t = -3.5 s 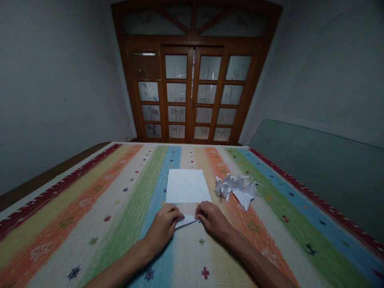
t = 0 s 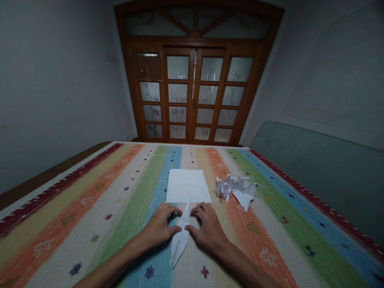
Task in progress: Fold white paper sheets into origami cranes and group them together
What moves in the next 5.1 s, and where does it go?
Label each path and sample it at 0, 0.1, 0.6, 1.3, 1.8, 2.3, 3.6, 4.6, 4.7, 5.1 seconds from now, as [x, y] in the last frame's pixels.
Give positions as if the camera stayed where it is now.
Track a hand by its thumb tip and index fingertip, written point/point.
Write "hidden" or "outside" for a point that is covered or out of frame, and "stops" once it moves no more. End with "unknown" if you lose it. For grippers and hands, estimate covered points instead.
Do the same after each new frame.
folded white paper crane: [182, 233] [182, 233] [182, 233] [180, 235] [181, 234] [182, 231] [182, 223] [183, 214] stops
left hand: [178, 229]/[181, 216] [178, 228]/[180, 217] [178, 228]/[182, 223] [180, 226]/[180, 225] [180, 230]/[178, 223] [185, 226]/[181, 221] [175, 223]/[181, 225] [180, 222]/[183, 202] [179, 222]/[180, 196] [178, 221]/[182, 199]
right hand: [188, 228]/[190, 217] [189, 228]/[190, 218] [191, 228]/[187, 229] [187, 236]/[185, 235] [184, 233]/[187, 225] [185, 227]/[189, 224] [190, 225]/[183, 223] [186, 223]/[186, 223] [186, 223]/[186, 222] [187, 223]/[184, 211]

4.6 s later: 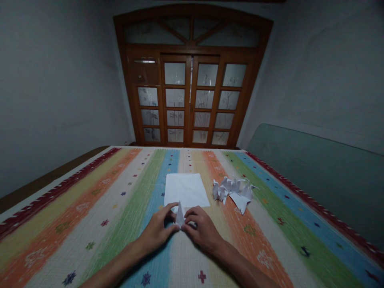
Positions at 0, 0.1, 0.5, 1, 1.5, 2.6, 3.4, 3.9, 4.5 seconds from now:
left hand: [178, 226]/[180, 206] [176, 226]/[177, 199] [175, 225]/[179, 203] [177, 220]/[179, 200] [177, 219]/[181, 207] [178, 218]/[184, 218] [178, 216]/[180, 218] [178, 219]/[180, 221] [180, 227]/[183, 222]
right hand: [183, 227]/[183, 227] [184, 227]/[183, 226] [184, 227]/[182, 215] [184, 227]/[181, 211] [184, 223]/[181, 214] [184, 220]/[180, 218] [184, 219]/[181, 216] [183, 223]/[180, 219] [182, 227]/[178, 221]

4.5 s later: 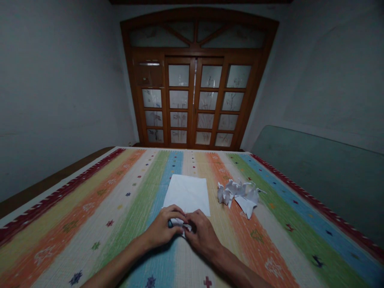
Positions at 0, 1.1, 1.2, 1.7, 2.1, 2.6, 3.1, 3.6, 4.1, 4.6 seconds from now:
folded white paper crane: [182, 227] [181, 223] [181, 222] [185, 220] [184, 225] [184, 227] [184, 227] [185, 229] [186, 231] [187, 234]
left hand: [185, 231]/[188, 225] [178, 231]/[182, 211] [177, 228]/[180, 204] [175, 225]/[180, 223] [182, 230]/[183, 234] [178, 234]/[183, 236] [181, 231]/[182, 233] [181, 230]/[181, 234] [178, 226]/[179, 232] [179, 230]/[183, 236]
right hand: [187, 230]/[183, 224] [189, 229]/[188, 228] [189, 228]/[188, 226] [188, 222]/[193, 223] [185, 227]/[188, 227] [186, 229]/[189, 229] [187, 229]/[191, 229] [186, 231]/[190, 232] [188, 233]/[190, 239] [190, 236]/[189, 241]

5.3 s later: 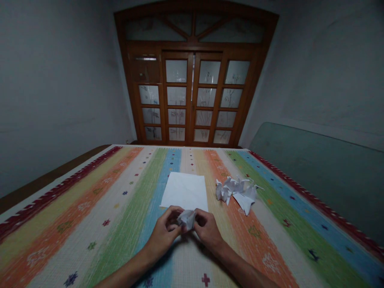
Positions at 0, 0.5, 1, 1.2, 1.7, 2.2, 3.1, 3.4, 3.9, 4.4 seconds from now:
folded white paper crane: [187, 219] [185, 217] [187, 224] [187, 224] [186, 223] [184, 221] [185, 222] [185, 223] [188, 224] [187, 230]
left hand: [187, 229]/[184, 215] [184, 230]/[183, 215] [185, 236]/[189, 221] [185, 237]/[189, 224] [185, 235]/[188, 226] [186, 230]/[187, 226] [187, 230]/[191, 225] [188, 233]/[189, 223] [186, 228]/[189, 210] [186, 227]/[188, 218]
right hand: [188, 221]/[188, 225] [196, 221]/[193, 209] [196, 226]/[189, 216] [198, 221]/[190, 218] [197, 219]/[192, 222] [192, 221]/[191, 220] [191, 219]/[190, 217] [191, 218]/[192, 222] [197, 216]/[194, 209] [197, 218]/[195, 224]

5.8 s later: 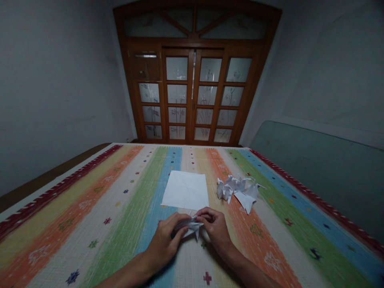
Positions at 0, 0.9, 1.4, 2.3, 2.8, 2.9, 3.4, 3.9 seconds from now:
folded white paper crane: [191, 227] [185, 218] [188, 219] [219, 192] [240, 193] [240, 193] [239, 192] [243, 192]
left hand: [186, 228]/[191, 221] [183, 219]/[180, 212] [186, 224]/[185, 215] [170, 212]/[175, 203] [171, 211]/[175, 207] stops
right hand: [193, 217]/[195, 218] [188, 222]/[191, 207] [187, 222]/[188, 219] [220, 195]/[217, 191] [243, 191]/[237, 183] [243, 191]/[237, 184] [237, 196]/[234, 184] [239, 187]/[236, 182]

